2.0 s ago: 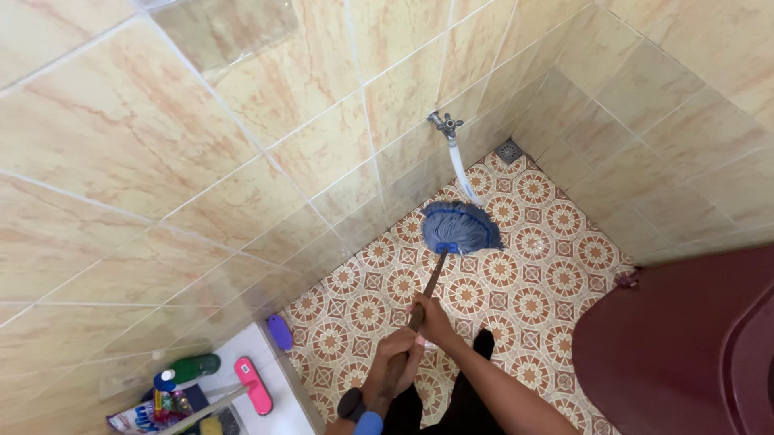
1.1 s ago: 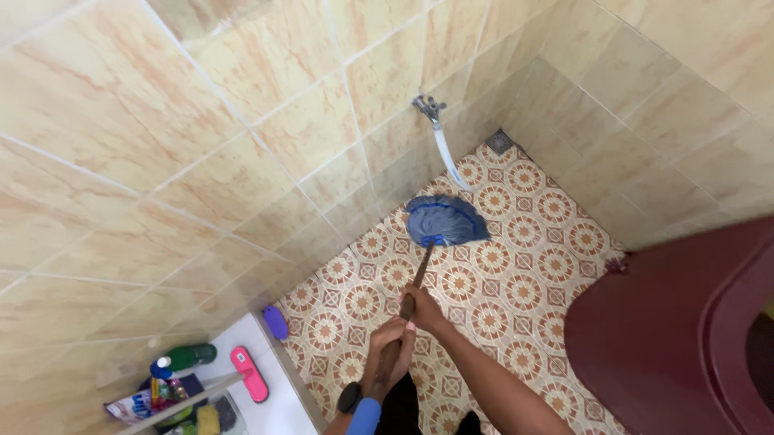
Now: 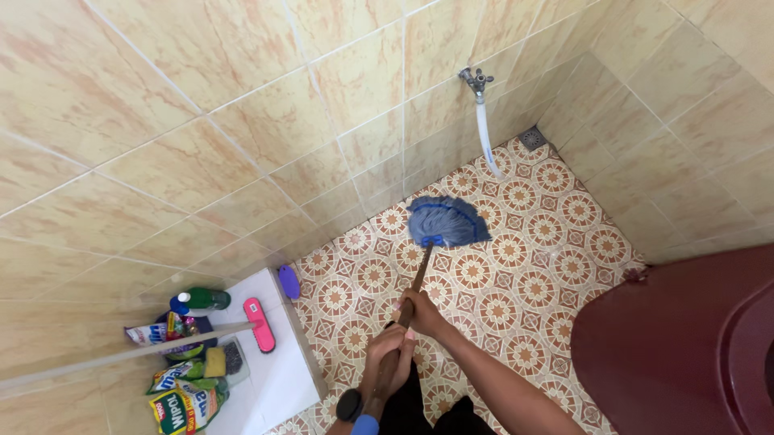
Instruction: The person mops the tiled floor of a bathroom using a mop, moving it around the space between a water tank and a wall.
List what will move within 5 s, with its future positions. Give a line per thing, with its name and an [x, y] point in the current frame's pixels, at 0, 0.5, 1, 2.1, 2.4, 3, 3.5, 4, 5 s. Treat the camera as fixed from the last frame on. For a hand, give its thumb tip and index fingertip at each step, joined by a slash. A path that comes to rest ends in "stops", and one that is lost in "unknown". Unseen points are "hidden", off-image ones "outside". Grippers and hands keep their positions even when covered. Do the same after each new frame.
blue string mop with brown handle: [431, 242] [424, 226] [409, 253] [439, 239] [428, 242] [395, 276] [372, 270] [359, 283] [338, 297]
left hand: [411, 334]/[404, 351] [427, 330]/[425, 347] [388, 345]/[387, 367] [432, 283]/[429, 296] [423, 305]/[423, 318] [388, 382]/[381, 401] [373, 382]/[366, 398] [342, 393]/[338, 410] [312, 408]/[310, 423]
right hand: [394, 313]/[401, 307] [411, 301]/[411, 298] [375, 322]/[383, 319] [426, 300]/[429, 269] [420, 309]/[427, 277] [373, 331]/[375, 336] [362, 336]/[365, 336] [341, 351]/[348, 349] [317, 375]/[321, 356]

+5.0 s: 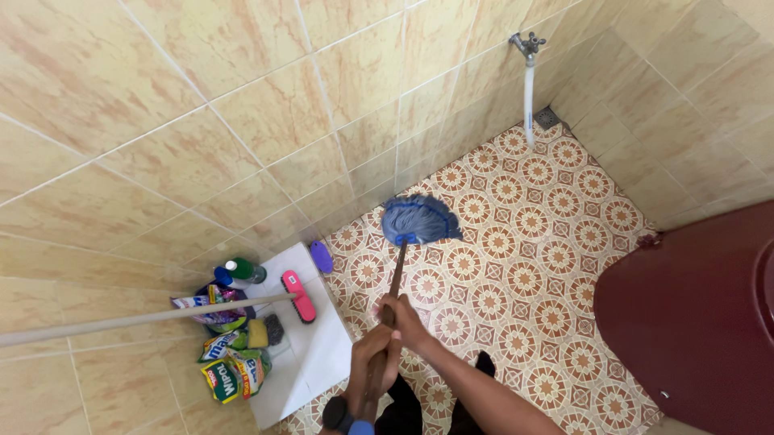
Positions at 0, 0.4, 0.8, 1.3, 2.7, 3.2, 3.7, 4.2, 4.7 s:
blue string mop with brown handle: [405, 240] [399, 236] [396, 226] [393, 244] [412, 215] [432, 222] [450, 191] [471, 189] [484, 177]
left hand: [397, 333]/[395, 347] [390, 318]/[388, 332] [403, 317]/[400, 335] [363, 332]/[365, 343] [387, 295]/[385, 305] [400, 304]/[393, 317] [421, 269]/[415, 279] [464, 267]/[454, 273] [483, 238]/[473, 249]
right hand: [378, 320]/[381, 303] [373, 311]/[375, 301] [380, 295]/[379, 298] [351, 321]/[356, 310] [380, 283]/[382, 271] [386, 286]/[393, 282] [411, 257]/[414, 253] [436, 254]/[440, 248] [445, 235]/[451, 232]

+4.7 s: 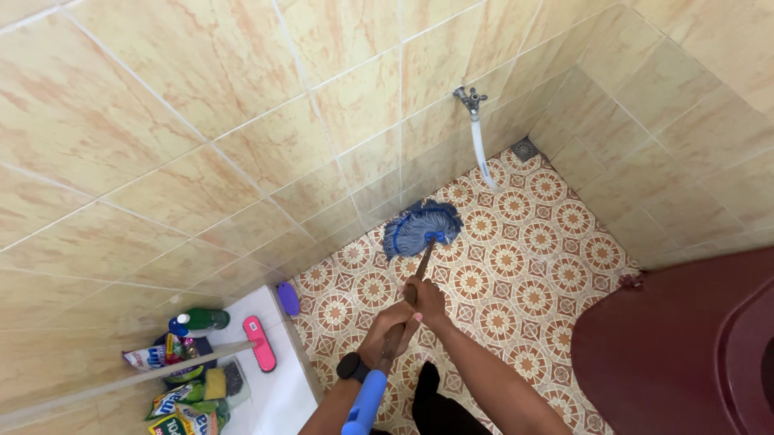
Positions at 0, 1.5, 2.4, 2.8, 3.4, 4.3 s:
blue string mop with brown handle: [433, 239] [451, 230] [482, 202] [484, 219] [506, 194] [530, 202]
left hand: [420, 316]/[410, 328] [415, 339]/[406, 344] [441, 280]/[441, 276] [453, 289]/[441, 290] [492, 276]/[483, 278] [506, 277]/[495, 278]
right hand: [400, 293]/[407, 289] [409, 292]/[415, 299] [434, 266]/[442, 257] [438, 273]/[442, 270] [460, 254]/[467, 247] [478, 251]/[480, 249]

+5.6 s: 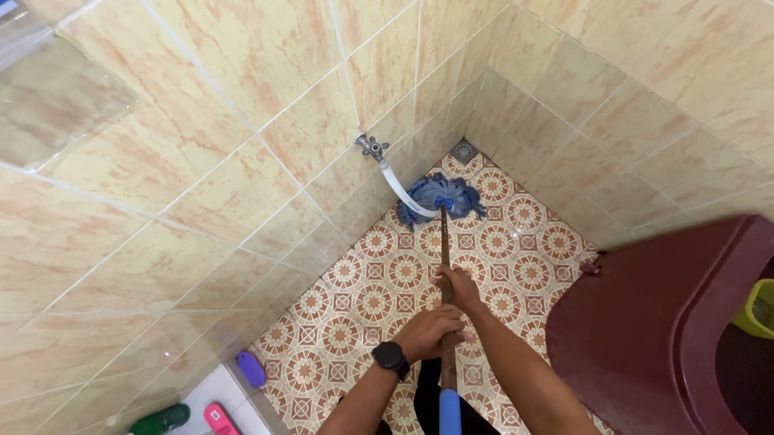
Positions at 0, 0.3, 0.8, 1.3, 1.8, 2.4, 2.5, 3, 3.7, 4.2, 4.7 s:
blue string mop with brown handle: [444, 204] [454, 220] [476, 239] [496, 201] [499, 243] [525, 223] [528, 235] [528, 261] [553, 256] [555, 278] [577, 265]
left hand: [469, 337]/[459, 335] [456, 350]/[442, 349] [455, 355]/[445, 353] [478, 320]/[473, 313] [467, 340]/[452, 342] [500, 330]/[491, 325] [503, 344]/[487, 338] [491, 358]/[473, 355] [519, 380]/[498, 376] [509, 388]/[491, 383] [540, 397]/[516, 382]
right hand: [434, 285]/[436, 271] [430, 296]/[434, 285] [436, 296]/[441, 296] [458, 274]/[464, 266] [448, 300]/[455, 295] [480, 283]/[482, 276] [476, 287]/[481, 286] [466, 306]/[474, 305] [489, 325]/[493, 312] [487, 323]/[492, 322] [499, 321]/[506, 321]

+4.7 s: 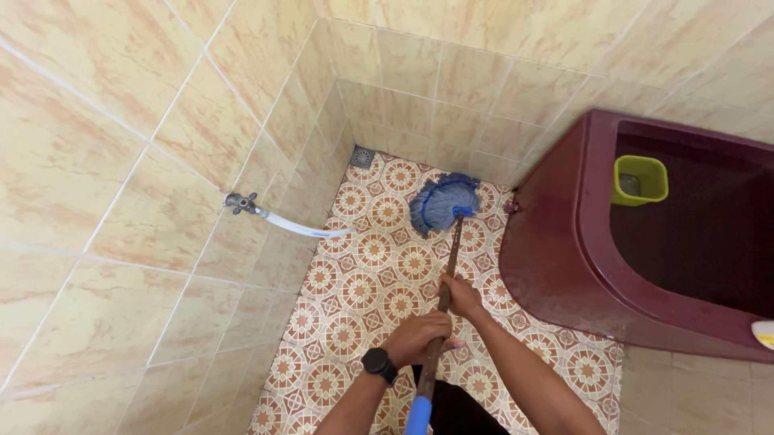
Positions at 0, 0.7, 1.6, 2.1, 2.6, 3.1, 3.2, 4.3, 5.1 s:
blue string mop with brown handle: [461, 213] [473, 245] [473, 262] [470, 234] [453, 274] [435, 310] [433, 303] [442, 363] outside
left hand: [462, 345]/[444, 342] [449, 359]/[439, 359] [469, 378]/[446, 377] [470, 360]/[450, 362] [411, 387]/[396, 400] [385, 409]/[373, 421] [393, 417]/[381, 425] outside outside
right hand: [433, 291]/[440, 287] [433, 316]/[434, 306] [442, 323]/[442, 317] [439, 300]/[443, 296] [405, 337]/[407, 331] [391, 355]/[395, 349] [393, 355]/[396, 349] [383, 399]/[387, 395] outside

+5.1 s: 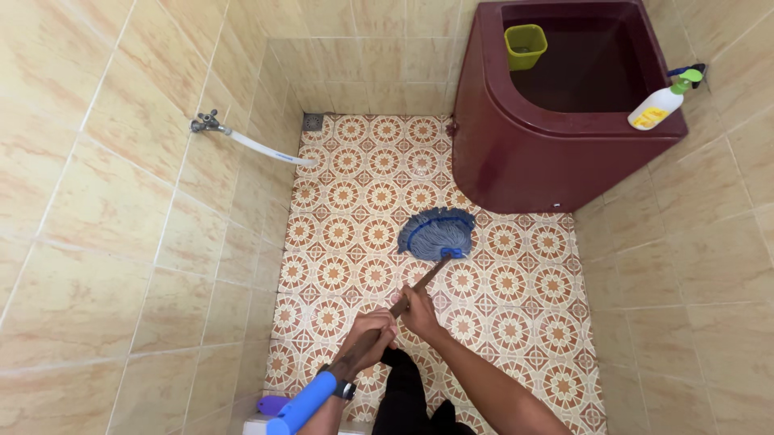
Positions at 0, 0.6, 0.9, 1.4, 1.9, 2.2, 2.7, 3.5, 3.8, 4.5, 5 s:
blue string mop with brown handle: [449, 254] [464, 229] [465, 256] [481, 262] [490, 256] [487, 275] [503, 245] [526, 265] [547, 247] [555, 269] [573, 244]
left hand: [395, 329]/[388, 340] [436, 317]/[427, 322] [420, 338]/[408, 344] [434, 333]/[423, 338] [445, 342]/[434, 346] [444, 354]/[428, 352] [467, 319]/[458, 322] [469, 353]/[466, 358] [481, 334]/[478, 337] [480, 361]/[472, 362] [518, 319]/[517, 324]
right hand: [399, 303]/[400, 297] [422, 282]/[430, 282] [415, 300]/[423, 305] [427, 300]/[435, 301] [444, 298]/[444, 303] [436, 313]/[444, 316] [455, 282]/[459, 285] [459, 309]/[465, 315] [480, 294]/[483, 296] [478, 316]/[485, 317] [506, 291]/[512, 295]

